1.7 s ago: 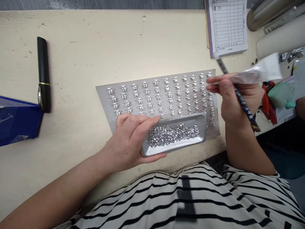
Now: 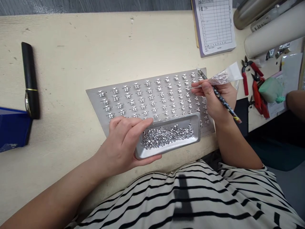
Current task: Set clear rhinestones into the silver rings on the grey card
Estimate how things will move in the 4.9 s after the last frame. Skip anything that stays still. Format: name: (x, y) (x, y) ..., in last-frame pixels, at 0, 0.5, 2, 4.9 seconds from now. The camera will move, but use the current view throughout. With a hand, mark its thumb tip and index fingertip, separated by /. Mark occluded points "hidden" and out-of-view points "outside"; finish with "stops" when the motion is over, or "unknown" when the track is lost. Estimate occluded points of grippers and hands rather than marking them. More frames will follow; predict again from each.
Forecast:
patterned rhinestone picker pencil: (219, 95) (226, 94) (236, 94) (211, 149)
clear plastic glue cone: (223, 78) (236, 75) (246, 77) (220, 97)
right hand: (204, 83)/(198, 84) (212, 80)/(206, 81) (226, 79)/(219, 80) (192, 142)/(187, 141)

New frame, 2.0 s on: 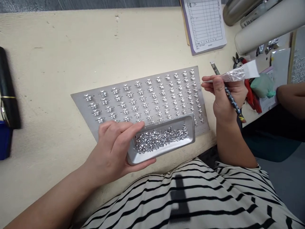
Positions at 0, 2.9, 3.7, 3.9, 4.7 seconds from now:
metal tray of rhinestones: (162, 139) (158, 140) (156, 138) stops
patterned rhinestone picker pencil: (228, 92) (203, 150) (190, 111) stops
clear plastic glue cone: (237, 74) (212, 96) stops
left hand: (153, 155)/(147, 120) (154, 157)/(143, 127) (153, 154)/(144, 124) stops
right hand: (217, 77)/(211, 78) (184, 144)/(180, 143) (174, 106)/(166, 97) stops

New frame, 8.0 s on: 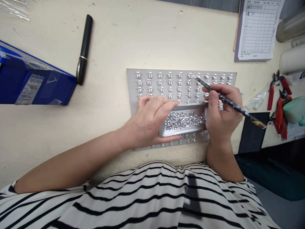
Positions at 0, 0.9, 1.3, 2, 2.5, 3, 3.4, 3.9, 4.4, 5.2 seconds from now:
patterned rhinestone picker pencil: (228, 101) (251, 120) (244, 138) (254, 125) (243, 109) (240, 107) (237, 106) (236, 106) (240, 109) (238, 139)
right hand: (211, 97)/(211, 86) (237, 109)/(225, 105) (226, 131)/(220, 131) (240, 116)/(229, 114) (226, 98)/(219, 94) (223, 98)/(216, 93) (222, 97)/(216, 93) (222, 97)/(214, 94) (225, 98)/(217, 96) (223, 130)/(214, 132)

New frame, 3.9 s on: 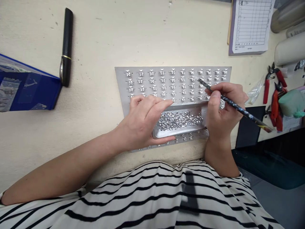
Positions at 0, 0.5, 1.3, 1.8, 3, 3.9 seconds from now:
patterned rhinestone picker pencil: (231, 102) (235, 104) (232, 136) (234, 138) (225, 100) (225, 100)
right hand: (216, 93)/(208, 91) (220, 94)/(212, 92) (217, 128)/(209, 130) (221, 130)/(211, 130) (212, 91)/(207, 83) (212, 91)/(207, 83)

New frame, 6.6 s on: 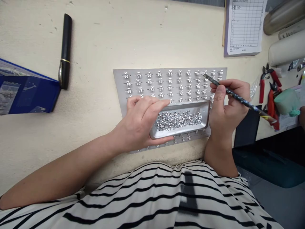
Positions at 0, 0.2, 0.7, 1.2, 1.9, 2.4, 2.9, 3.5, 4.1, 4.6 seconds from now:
patterned rhinestone picker pencil: hidden hidden hidden (239, 98) (238, 138) (236, 138) (236, 140) (239, 140) (246, 130) (250, 111)

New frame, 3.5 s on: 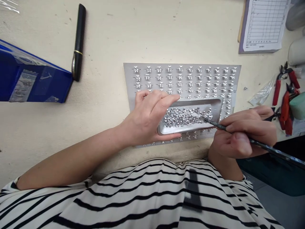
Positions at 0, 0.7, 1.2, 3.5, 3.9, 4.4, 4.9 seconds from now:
metal tray of rhinestones: (189, 116) (188, 116) (190, 119) (189, 118) (194, 123) (186, 161) (189, 162)
patterned rhinestone picker pencil: (253, 141) (261, 131) (266, 111) (270, 110) outside (251, 121) (274, 141)
left hand: (178, 132)/(181, 99) (178, 132)/(182, 99) (177, 134)/(183, 102) (176, 132)/(182, 100) (179, 136)/(190, 104) (169, 172)/(179, 145) (176, 177)/(178, 150)
right hand: (235, 132)/(227, 132) (263, 128)/(244, 126) (242, 100)/(235, 98) (260, 103)/(251, 93) outside/(294, 88) (247, 114)/(243, 106) (266, 131)/(270, 120)

